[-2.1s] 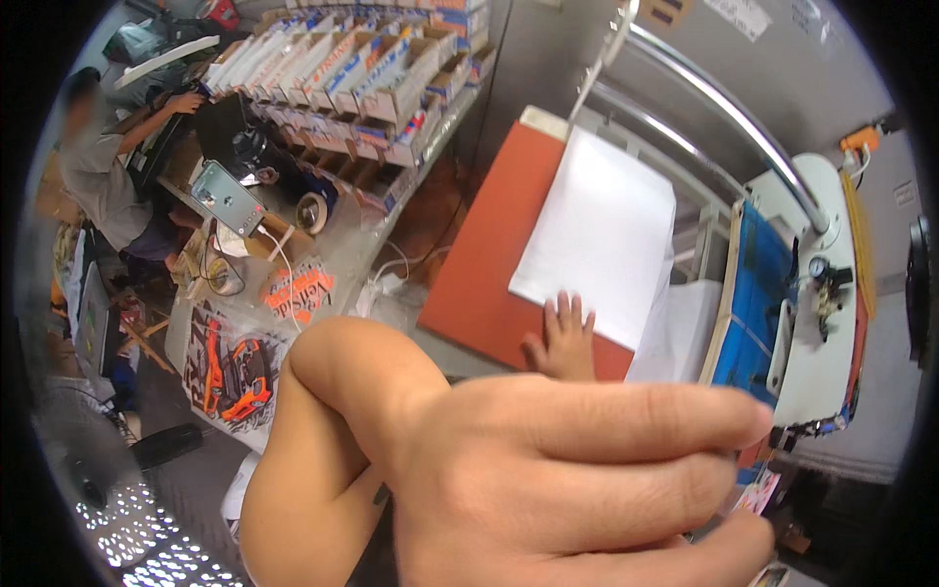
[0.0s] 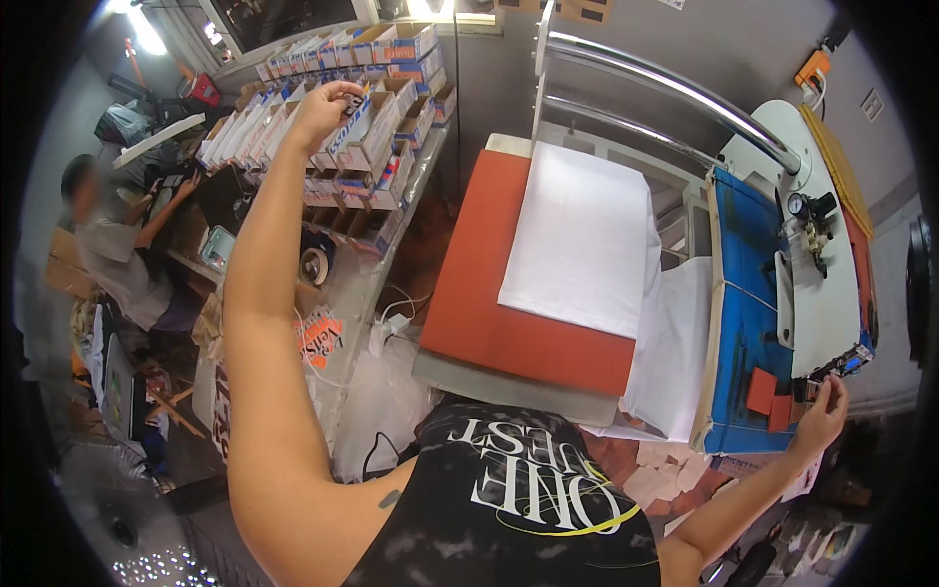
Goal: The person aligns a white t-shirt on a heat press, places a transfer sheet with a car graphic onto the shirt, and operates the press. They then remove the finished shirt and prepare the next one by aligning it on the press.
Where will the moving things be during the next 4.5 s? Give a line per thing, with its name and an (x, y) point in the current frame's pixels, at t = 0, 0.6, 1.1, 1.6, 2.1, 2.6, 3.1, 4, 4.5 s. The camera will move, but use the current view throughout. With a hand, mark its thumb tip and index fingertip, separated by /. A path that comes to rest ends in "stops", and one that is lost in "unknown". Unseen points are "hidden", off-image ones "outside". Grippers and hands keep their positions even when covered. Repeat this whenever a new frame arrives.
small black logo transfer label: (352, 104) (545, 379) (536, 280) (528, 274) stops
left hand: (355, 101)/(364, 90) (542, 365)/(544, 366) (486, 290)/(507, 279) (491, 287)/(512, 277) (491, 286)/(521, 274) stops
right hand: (829, 378)/(831, 369) (552, 370)/(552, 367) (544, 274)/(546, 273) stops

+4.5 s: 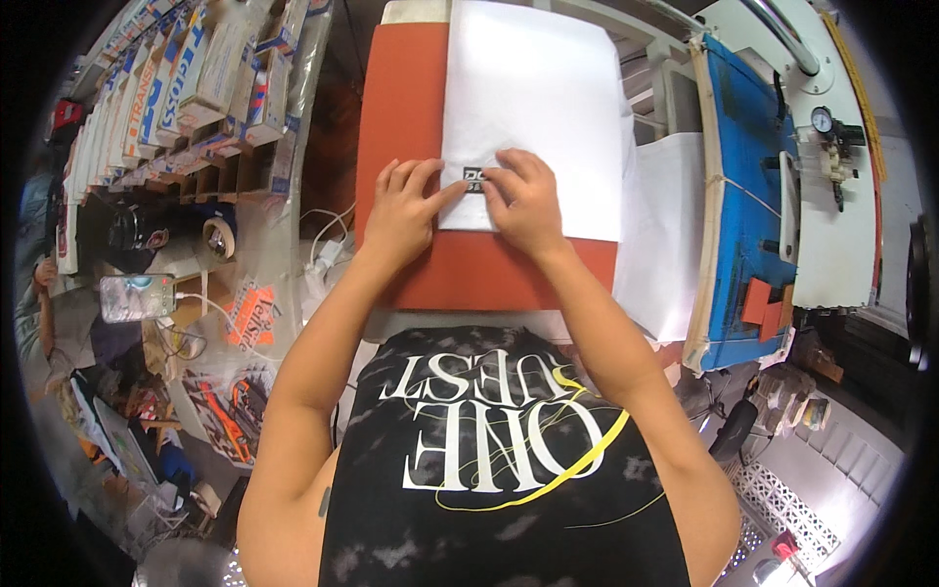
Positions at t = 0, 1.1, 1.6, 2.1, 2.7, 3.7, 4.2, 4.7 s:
blue and white sliding heat press head: (782, 203) (782, 203) (782, 203) (782, 203) (782, 203) (775, 199) (767, 187) (754, 241)
left hand: (428, 205)/(462, 186) (436, 193)/(451, 188) (430, 189)/(456, 179) (440, 190)/(465, 181) (442, 191)/(465, 181) (410, 199)/(424, 191) (358, 349)/(355, 344) (450, 386)/(448, 384)
right hand: (489, 185)/(490, 171) (543, 200)/(545, 190) (483, 184)/(483, 178) (485, 185)/(485, 179) (488, 185)/(488, 172) (808, 295)/(801, 301) (801, 280)/(796, 274) (747, 362)/(819, 382)

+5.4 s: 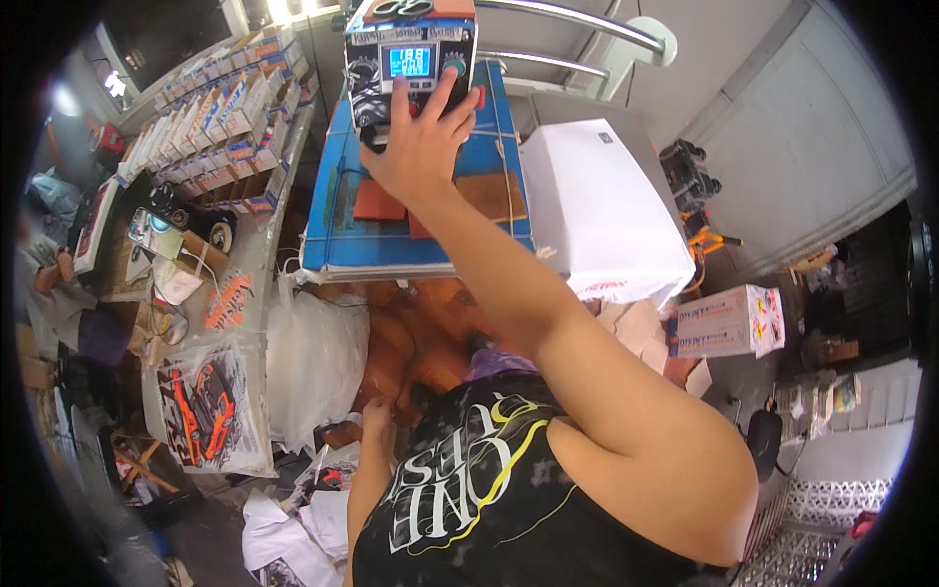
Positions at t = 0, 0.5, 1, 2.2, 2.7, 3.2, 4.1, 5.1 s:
white t-shirt with car graphic: (605, 213) (573, 220) (572, 218) (659, 486) (751, 486) outside (673, 574) hidden
left hand: (389, 398)/(392, 406) (449, 454)/(446, 455) (536, 388)/(525, 387) (765, 489)/(770, 500) (863, 417)/(862, 420) unknown
right hand: (366, 145)/(402, 81) (600, 132)/(604, 134) (589, 127)/(581, 122) (601, 467)/(601, 477) outside unknown

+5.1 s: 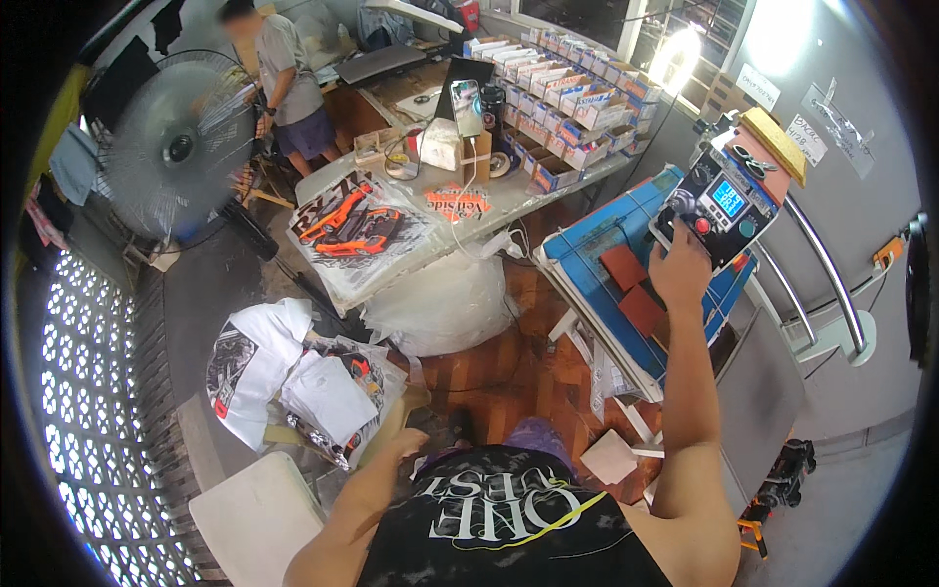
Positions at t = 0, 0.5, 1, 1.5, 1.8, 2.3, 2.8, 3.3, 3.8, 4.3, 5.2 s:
plain white t-shirt: hidden hidden (732, 335) (732, 335) (732, 335) (732, 335) (732, 335) (732, 335) (732, 335) (732, 335) (656, 147)
blue and white sliding heat press head: (690, 242) (682, 241) (672, 242) (674, 235) (674, 229) (686, 239) (696, 237) (696, 226) (705, 231) (724, 271) (768, 290)
left hand: (425, 449)/(424, 446) (454, 394)/(452, 392) (779, 427)/(815, 412) (773, 426)/(804, 418) (714, 336)/(719, 323) (701, 345)/(710, 337) (446, 109)/(435, 105) (450, 103)/(442, 107) (457, 121)/(447, 115) (565, 225)/(564, 223) (603, 98)/(602, 94)
right hand: (662, 241)/(677, 225) (649, 234)/(663, 239) (643, 237)/(659, 235) (650, 238)/(655, 233) (643, 240)/(653, 235) (643, 248)/(662, 244) (661, 258)/(677, 267) (673, 272)/(684, 276) (682, 289)/(699, 299) (727, 326)/(733, 347) (716, 260)/(717, 256)

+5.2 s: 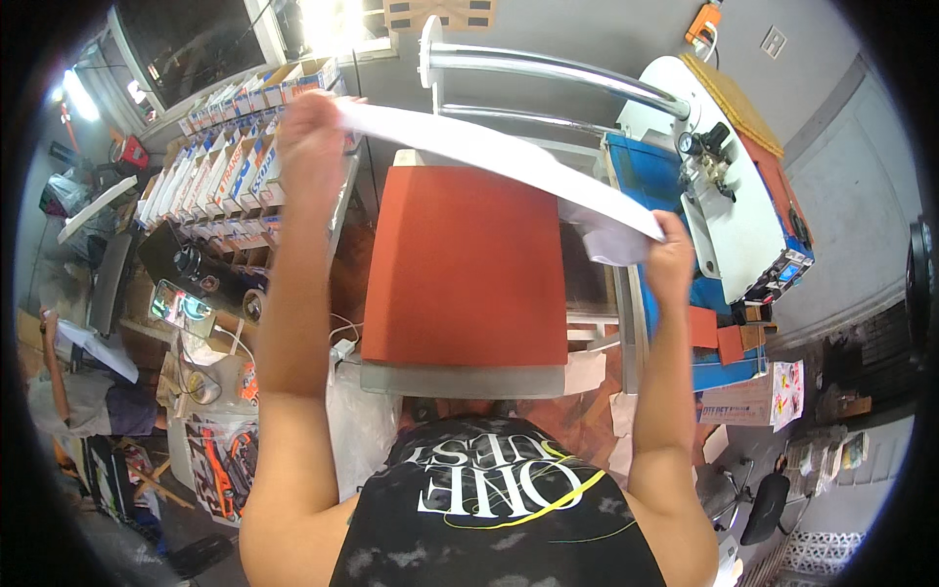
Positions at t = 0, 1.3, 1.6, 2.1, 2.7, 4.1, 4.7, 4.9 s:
plain white t-shirt: (506, 158) (652, 394) (679, 400) (549, 456) (504, 419) (587, 389) stops
left hand: (337, 114)/(332, 109) (611, 328)/(614, 289) (554, 400)/(559, 379) (457, 458)/(440, 455) (398, 413)/(394, 402) (455, 402)/(454, 393) (429, 389)/(435, 380) (384, 386)/(390, 380)
right hand: (648, 238)/(644, 228) (737, 408)/(726, 365) (822, 369)/(821, 359) (711, 417)/(714, 412) (676, 422)/(677, 417) (701, 395)/(704, 397) (699, 397)/(703, 390) (697, 395)/(697, 388)

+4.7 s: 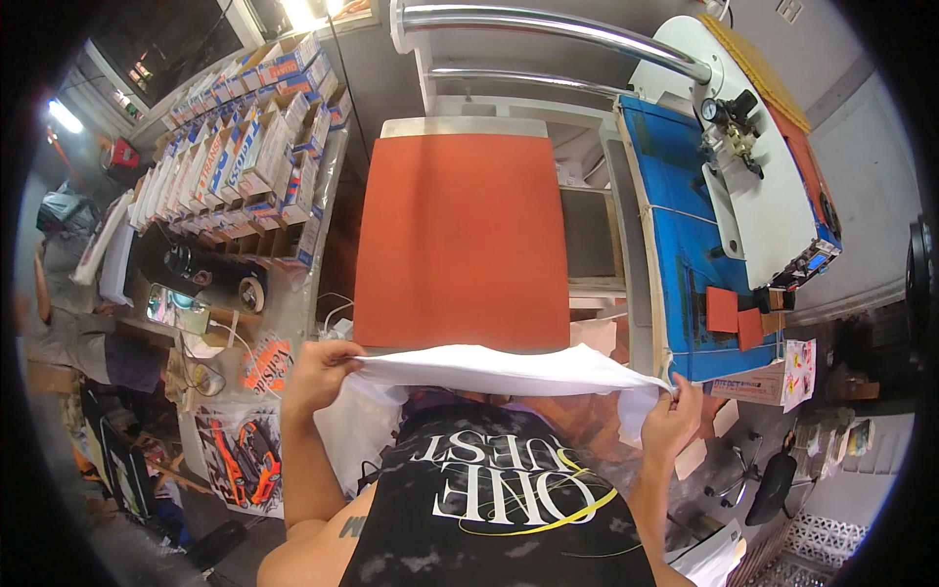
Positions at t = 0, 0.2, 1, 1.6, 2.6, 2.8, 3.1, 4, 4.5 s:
plain white t-shirt: (506, 373) (478, 381) (471, 238) (473, 242) (464, 252) (463, 254) (457, 253) (469, 264) (468, 254)
left hand: (356, 370)/(361, 363) (307, 367)/(311, 362) (357, 114)/(359, 118) (458, 141)/(456, 129) (327, 341)/(333, 343) (326, 344)/(333, 345) (331, 346)/(339, 346) (318, 342)/(332, 338) (366, 317)/(381, 327)
right hand: (665, 394)/(669, 388) (652, 396)/(651, 387) (583, 117)/(583, 123) (481, 147)/(495, 136) (602, 348)/(593, 343) (605, 348)/(594, 344) (599, 350)/(596, 351) (601, 350)/(594, 351) (567, 331)/(551, 336)

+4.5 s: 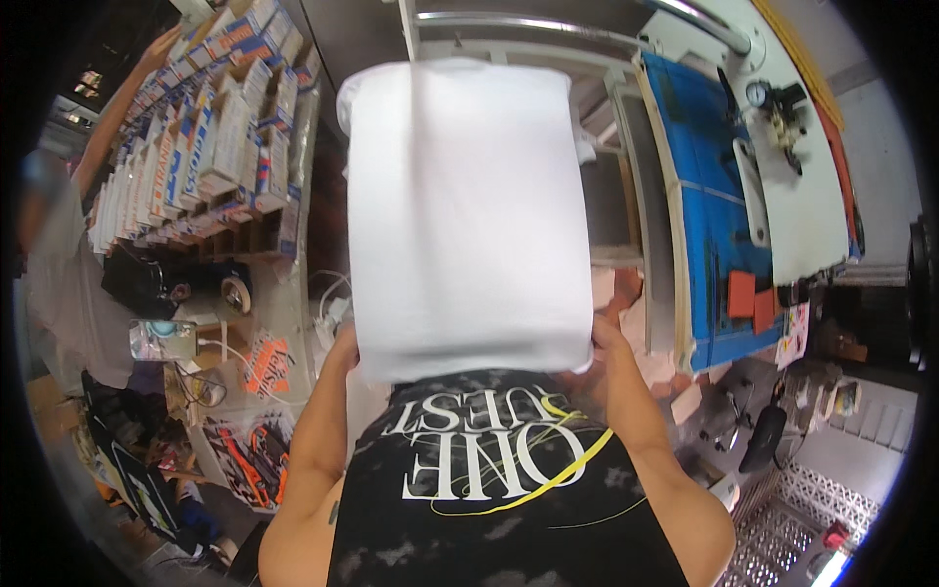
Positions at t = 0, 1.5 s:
left hand: (361, 301)/(378, 306) (345, 162)/(340, 167)
right hand: (577, 299)/(558, 303) (597, 145)/(605, 143)

